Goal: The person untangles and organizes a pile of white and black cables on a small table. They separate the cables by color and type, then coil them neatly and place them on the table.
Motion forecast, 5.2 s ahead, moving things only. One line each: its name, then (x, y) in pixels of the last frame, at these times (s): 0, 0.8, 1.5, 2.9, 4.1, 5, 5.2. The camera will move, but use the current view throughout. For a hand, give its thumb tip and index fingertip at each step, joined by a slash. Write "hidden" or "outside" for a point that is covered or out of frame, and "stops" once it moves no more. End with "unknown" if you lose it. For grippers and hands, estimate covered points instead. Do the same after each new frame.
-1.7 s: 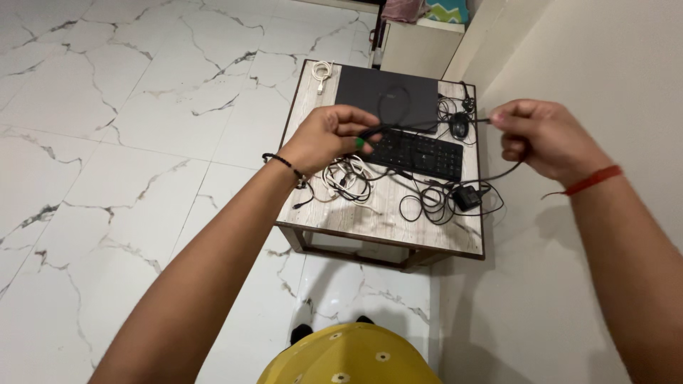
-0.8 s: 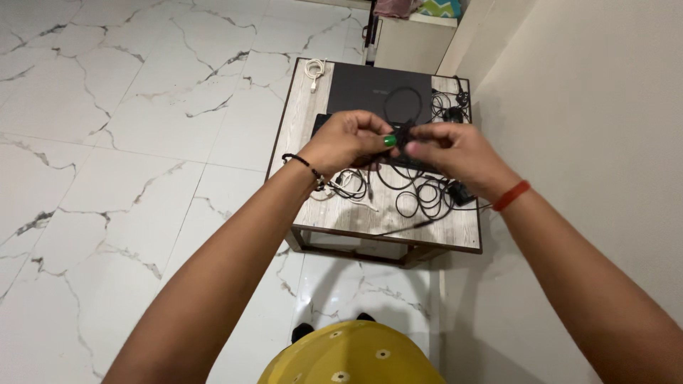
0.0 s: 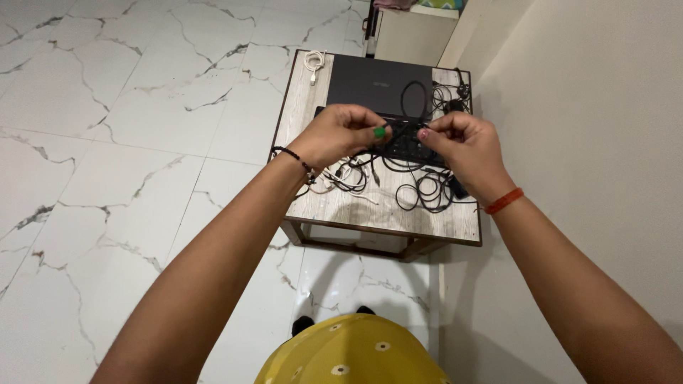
long black cable: (403, 134) (406, 122) (394, 135) (372, 116) (391, 103) (403, 106) (402, 106)
left hand: (386, 131)/(388, 133) (358, 122)/(365, 112) (380, 134)/(381, 133) (344, 111)/(343, 118) (381, 113)/(380, 111) (374, 127)/(376, 118) (373, 105)/(369, 108)
right hand: (424, 134)/(428, 134) (422, 142)/(432, 146) (412, 143)/(416, 143) (523, 95)/(507, 95) (404, 113)/(396, 119) (423, 120)/(417, 124) (420, 124)/(413, 128)

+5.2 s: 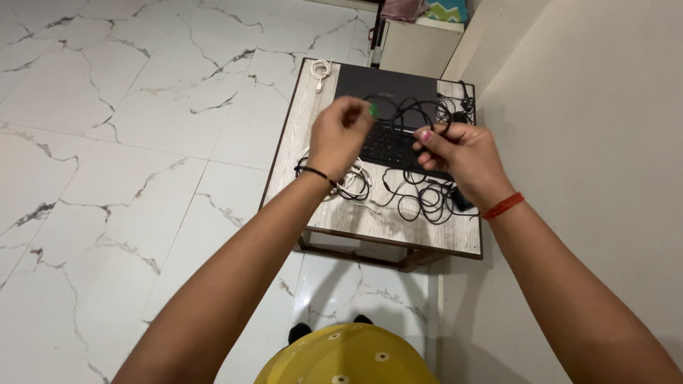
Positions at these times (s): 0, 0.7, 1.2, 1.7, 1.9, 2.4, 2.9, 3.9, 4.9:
long black cable: (410, 114) (395, 120) (436, 114) (455, 110) (459, 108) (426, 111) (411, 120) (410, 123) (404, 130)
left hand: (381, 112)/(376, 115) (357, 72)/(366, 83) (340, 92)/(333, 91) (302, 77)/(298, 74) (291, 87)/(287, 87) (368, 108)/(360, 98) (388, 107)/(391, 112) (393, 104)/(393, 108) (382, 132)/(381, 131)
right hand: (426, 133)/(419, 136) (420, 133)/(415, 132) (471, 122)/(468, 123) (503, 123)/(500, 124) (506, 124)/(503, 128) (446, 107)/(437, 117) (444, 120)/(437, 131) (464, 112)/(455, 98) (433, 122)/(433, 128)

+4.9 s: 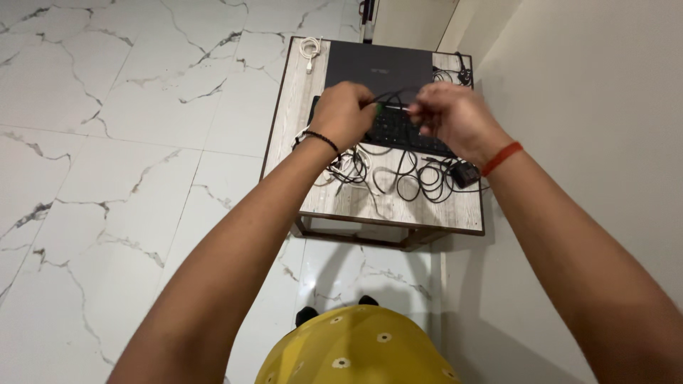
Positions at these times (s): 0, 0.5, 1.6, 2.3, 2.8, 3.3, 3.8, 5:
long black cable: (397, 105) (433, 100) (368, 99) (382, 91) (395, 87) (391, 100) stops
left hand: (375, 108)/(374, 108) (319, 112)/(319, 112) (363, 91)/(373, 96) (372, 93)/(382, 110) (365, 108)/(372, 104) (379, 109)/(380, 109) (377, 103)/(377, 106) (347, 112)/(338, 106)
right hand: (428, 95)/(427, 101) (584, 34)/(585, 31) (424, 108)/(419, 78) (414, 97)/(408, 97) (422, 108)/(417, 112) (408, 113)/(414, 98) (423, 86)/(422, 85) (436, 100)/(454, 96)

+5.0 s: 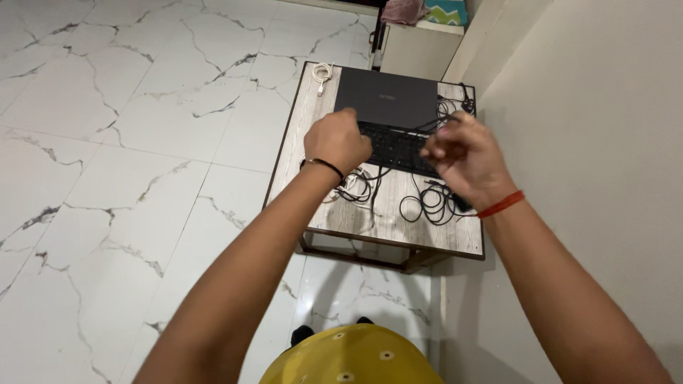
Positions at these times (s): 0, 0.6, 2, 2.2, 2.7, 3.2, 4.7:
long black cable: (403, 131) (410, 129) (394, 105) (398, 104) (397, 86) (404, 125) (408, 163)
left hand: (357, 139)/(350, 132) (327, 114)/(322, 107) (314, 88)/(303, 90) (299, 87)/(286, 90) (339, 82)/(342, 49) (400, 81)/(399, 91) (402, 144)/(402, 134)
right hand: (443, 132)/(460, 130) (500, 115)/(496, 129) (477, 127)/(493, 126) (504, 121)/(517, 123) (463, 70)/(462, 75) (427, 83)/(433, 103) (413, 132)/(410, 148)

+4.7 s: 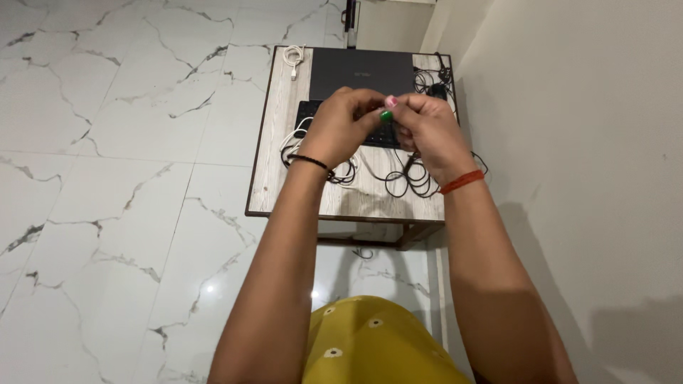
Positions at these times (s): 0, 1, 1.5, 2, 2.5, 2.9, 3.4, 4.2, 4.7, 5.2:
long black cable: (390, 133) (349, 59) (376, 106) (394, 79) (393, 116) (378, 90) (386, 135) (401, 85) (399, 104) (399, 86)
left hand: (381, 114)/(381, 103) (254, 44)/(260, 53) (349, 119)/(348, 125) (355, 91)/(351, 107) (396, 93)/(393, 103) (341, 89)/(340, 105) (413, 68)/(422, 58) (344, 110)/(344, 125) (407, 86)/(402, 93) (368, 85)/(365, 98)
right hand: (391, 100)/(390, 117) (472, 99)/(461, 111) (429, 86)/(422, 76) (440, 77)/(440, 99) (399, 90)/(397, 119) (448, 83)/(453, 100) (381, 107)/(391, 124) (496, 63)/(505, 80) (410, 70)/(404, 103) (483, 79)/(482, 80)

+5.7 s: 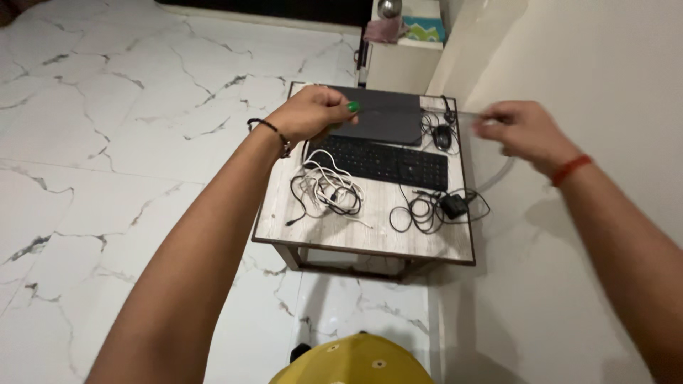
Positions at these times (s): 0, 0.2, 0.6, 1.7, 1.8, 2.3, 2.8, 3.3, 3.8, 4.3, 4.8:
long black cable: (414, 109) (432, 101) (437, 93) (425, 126) (403, 148) (407, 114) (402, 134) (431, 89) (440, 94) (423, 147) (427, 103)
left hand: (354, 111)/(351, 127) (336, 109)/(336, 125) (345, 116)/(352, 124) (349, 129)/(352, 142) (350, 131)/(352, 145) (390, 114)/(390, 114) (373, 118)/(373, 131) (370, 101)/(367, 121) (348, 97)/(346, 116) (391, 106)/(386, 125) (349, 110)/(349, 127)
right hand: (471, 127)/(474, 127) (527, 104)/(527, 112) (532, 122)/(524, 124) (550, 96)/(532, 118) (512, 135)/(513, 161) (428, 106)/(421, 123) (448, 135)/(441, 149) (494, 73)/(485, 98) (528, 109)/(517, 129) (408, 110)/(409, 139) (507, 113)/(492, 130)

